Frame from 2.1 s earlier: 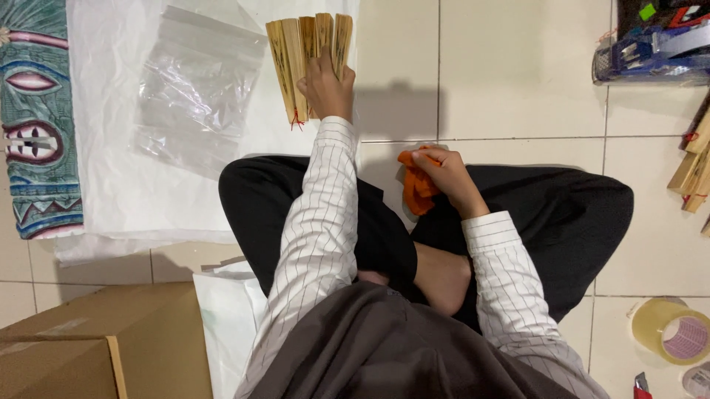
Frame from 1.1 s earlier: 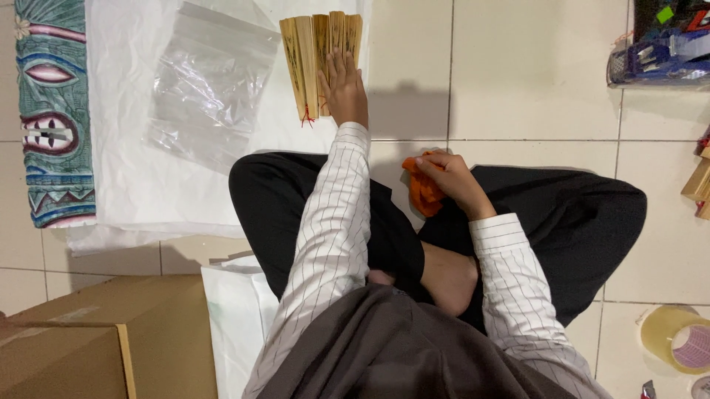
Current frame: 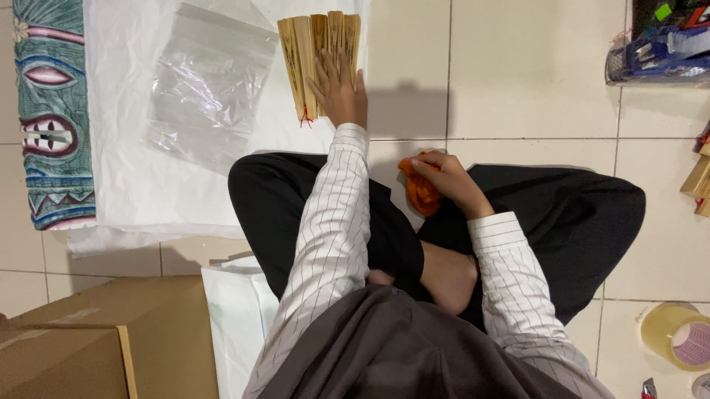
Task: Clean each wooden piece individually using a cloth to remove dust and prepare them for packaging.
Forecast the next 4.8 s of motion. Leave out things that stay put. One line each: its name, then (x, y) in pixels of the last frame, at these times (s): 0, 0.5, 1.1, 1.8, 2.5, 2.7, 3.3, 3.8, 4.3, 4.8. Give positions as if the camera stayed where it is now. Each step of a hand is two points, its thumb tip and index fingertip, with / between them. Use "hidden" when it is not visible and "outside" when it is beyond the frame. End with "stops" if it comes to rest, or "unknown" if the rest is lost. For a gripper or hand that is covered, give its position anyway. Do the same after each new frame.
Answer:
orange cloth: (420, 185) (420, 155) (664, 150) (681, 78) (477, 117) (458, 131) (437, 115) (410, 128) (404, 147) (424, 124)
folded wooden fan with red string: hidden hidden hidden (683, 35) (419, 151) (412, 138) (418, 109) (410, 99) (391, 98) (412, 105)
left hand: (359, 69)/(339, 48) (396, 116)/(374, 84) (365, 133)/(369, 126) (339, 143)/(345, 138) (378, 137)/(404, 136) (401, 136)/(417, 133) (408, 116)/(417, 112) (402, 107)/(408, 102) (385, 99)/(403, 99) (407, 105)/(415, 99)
right hand: (412, 161)/(404, 166) (437, 116)/(425, 124) (698, 107)/outside (682, 64)/(704, 66) (443, 134)/(441, 97) (425, 112)/(430, 92) (437, 119)/(444, 101) (423, 138)/(406, 132) (421, 150)/(397, 152) (428, 148)/(418, 128)

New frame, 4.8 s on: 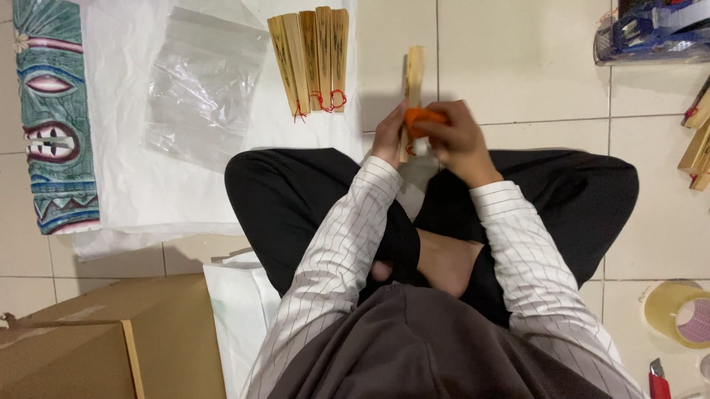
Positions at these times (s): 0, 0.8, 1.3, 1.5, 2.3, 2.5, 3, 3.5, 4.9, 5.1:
orange cloth: (423, 120) (484, 72) (482, 93) (470, 111) (476, 102) (491, 86) (508, 69) (478, 77) (414, 124) (431, 111)
folded wooden fan with red string: (410, 102) (438, 119) (430, 112) (438, 118) (441, 117) (429, 109) (437, 115) (426, 107) (401, 100) (407, 103)
left hand: (405, 103)/(413, 97) (429, 118)/(440, 113) (417, 115)/(433, 111) (428, 119)/(438, 112) (423, 116)/(445, 104) (420, 114)/(426, 93) (426, 120)/(432, 98) (417, 110)/(419, 94) (390, 97)/(398, 88) (396, 101)/(404, 89)
right hand: (428, 144)/(417, 125) (490, 87)/(472, 62) (495, 82)/(498, 60) (471, 79)/(484, 63) (508, 66)/(485, 67) (510, 69)/(521, 44) (508, 75)/(507, 50) (480, 87)/(469, 67) (417, 132)/(402, 125) (418, 121)/(409, 114)

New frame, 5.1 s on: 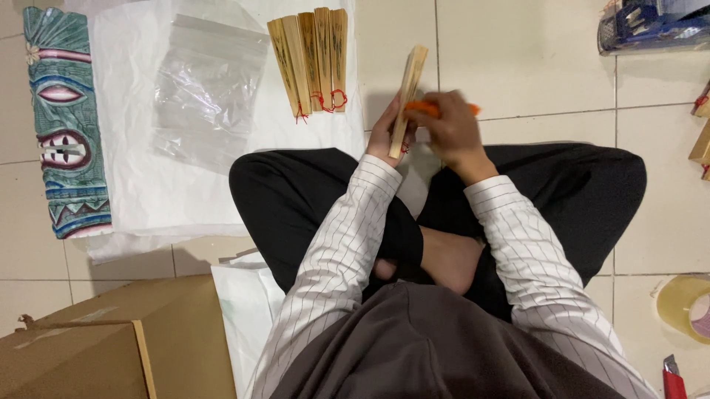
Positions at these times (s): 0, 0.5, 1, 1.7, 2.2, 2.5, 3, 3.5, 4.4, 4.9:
orange cloth: (430, 110) (471, 80) (503, 73) (467, 116) (469, 111) (465, 107) (463, 111) (484, 115) (411, 130) (416, 124)
folded wooden fan with red string: (407, 102) (425, 111) (432, 111) (441, 111) (445, 114) (441, 117) (438, 124) (461, 113) (395, 95) (382, 94)
left hand: (396, 100)/(404, 88) (415, 108)/(426, 96) (432, 119)/(432, 97) (441, 128)/(438, 110) (445, 131)/(443, 111) (447, 134)/(443, 111) (444, 135)/(439, 119) (436, 122)/(449, 110) (384, 101)/(394, 91) (373, 101)/(390, 103)
right hand: (417, 120)/(408, 114) (475, 89)/(451, 70) (500, 73)/(503, 49) (463, 82)/(460, 76) (456, 94)/(460, 79) (441, 119)/(444, 97) (436, 132)/(437, 105) (494, 76)/(487, 69) (407, 138)/(402, 136) (415, 133)/(408, 131)

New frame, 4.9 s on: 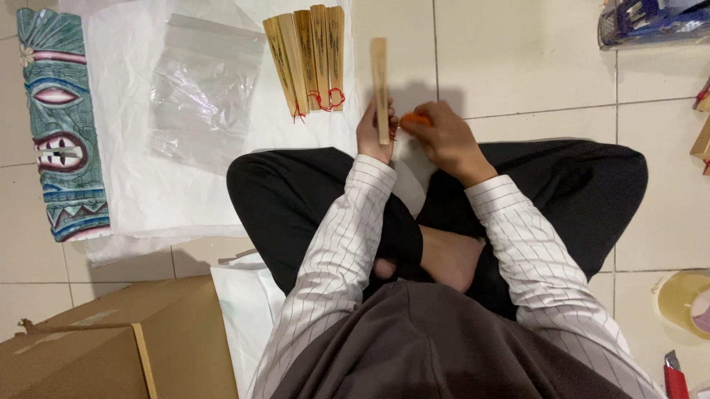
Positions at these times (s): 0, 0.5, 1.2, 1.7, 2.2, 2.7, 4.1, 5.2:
orange cloth: (416, 121) (434, 96) (464, 85) (473, 69) (465, 108) (473, 109) (463, 121) (457, 126)
folded wooden fan with red string: (382, 91) (408, 94) (406, 94) (417, 97) (443, 99) (450, 106) (447, 101) (452, 99)
left hand: (372, 98)/(390, 100) (397, 100)/(405, 94) (395, 99)/(404, 92) (404, 102)/(411, 93) (423, 109)/(438, 102) (429, 115)/(444, 109) (428, 107)/(439, 105) (439, 117)/(437, 107)
right hand: (414, 130)/(408, 128) (430, 105)/(414, 96) (462, 94)/(441, 80) (476, 80)/(454, 61) (488, 65)/(466, 59) (475, 79)/(474, 73) (448, 98)/(450, 89) (439, 99)/(445, 97)

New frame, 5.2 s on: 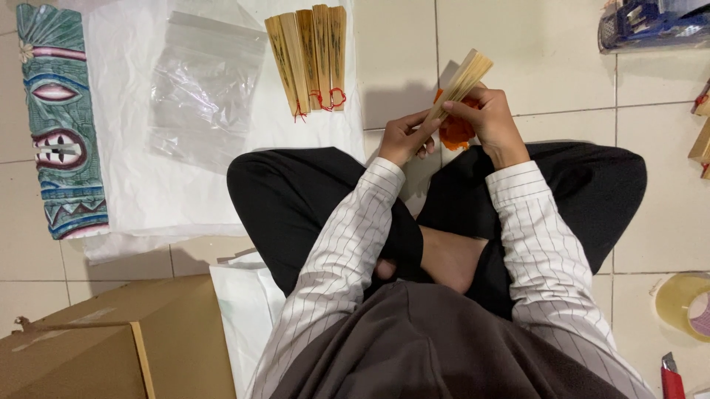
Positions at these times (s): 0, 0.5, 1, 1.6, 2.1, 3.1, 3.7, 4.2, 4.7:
orange cloth: (456, 127) (454, 128) (464, 122) (459, 124) (452, 95) (460, 82) (508, 63) (496, 89) (463, 102)
folded wooden fan with red string: (450, 101) (448, 101) (454, 102) (454, 102) (428, 95) (433, 95) (447, 102) (434, 95) (440, 92)
left hand: (438, 118)/(436, 109) (437, 119)/(434, 111) (443, 119)/(441, 110) (440, 120)/(438, 110) (411, 104)/(422, 100) (415, 105)/(425, 101) (427, 113)/(434, 120) (416, 110)/(424, 103) (423, 112)/(426, 97)
right hand: (438, 100)/(444, 98) (436, 99)/(442, 101) (458, 92)/(460, 88) (457, 91)/(457, 90) (429, 97)/(425, 93) (447, 86)/(443, 83) (495, 64)/(494, 56) (513, 62)/(512, 57) (480, 71)/(475, 63)

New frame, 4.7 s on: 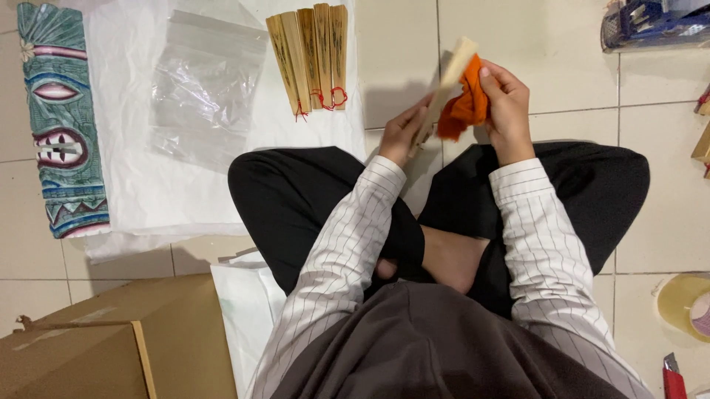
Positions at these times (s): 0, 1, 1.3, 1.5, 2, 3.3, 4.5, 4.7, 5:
orange cloth: (466, 101) (419, 126) (426, 117) (450, 92) (475, 74) (494, 77) (464, 113) (464, 113) (463, 99)
folded wooden fan with red string: (443, 91) (388, 87) (408, 83) (406, 85) (427, 88) (447, 99) (443, 118) (442, 117) (406, 98)
left hand: (425, 110)/(429, 95) (380, 97)/(386, 87) (396, 97)/(400, 84) (393, 100)/(397, 87) (412, 103)/(420, 89) (430, 113)/(436, 98) (449, 127)/(442, 118) (446, 119)/(446, 116) (399, 101)/(410, 96)
right hand: (483, 70)/(478, 61) (408, 133)/(404, 137) (406, 128)/(400, 132) (440, 96)/(427, 97) (463, 74)/(459, 69) (500, 58)/(496, 47) (449, 90)/(450, 84) (459, 85)/(456, 77) (462, 81)/(463, 62)

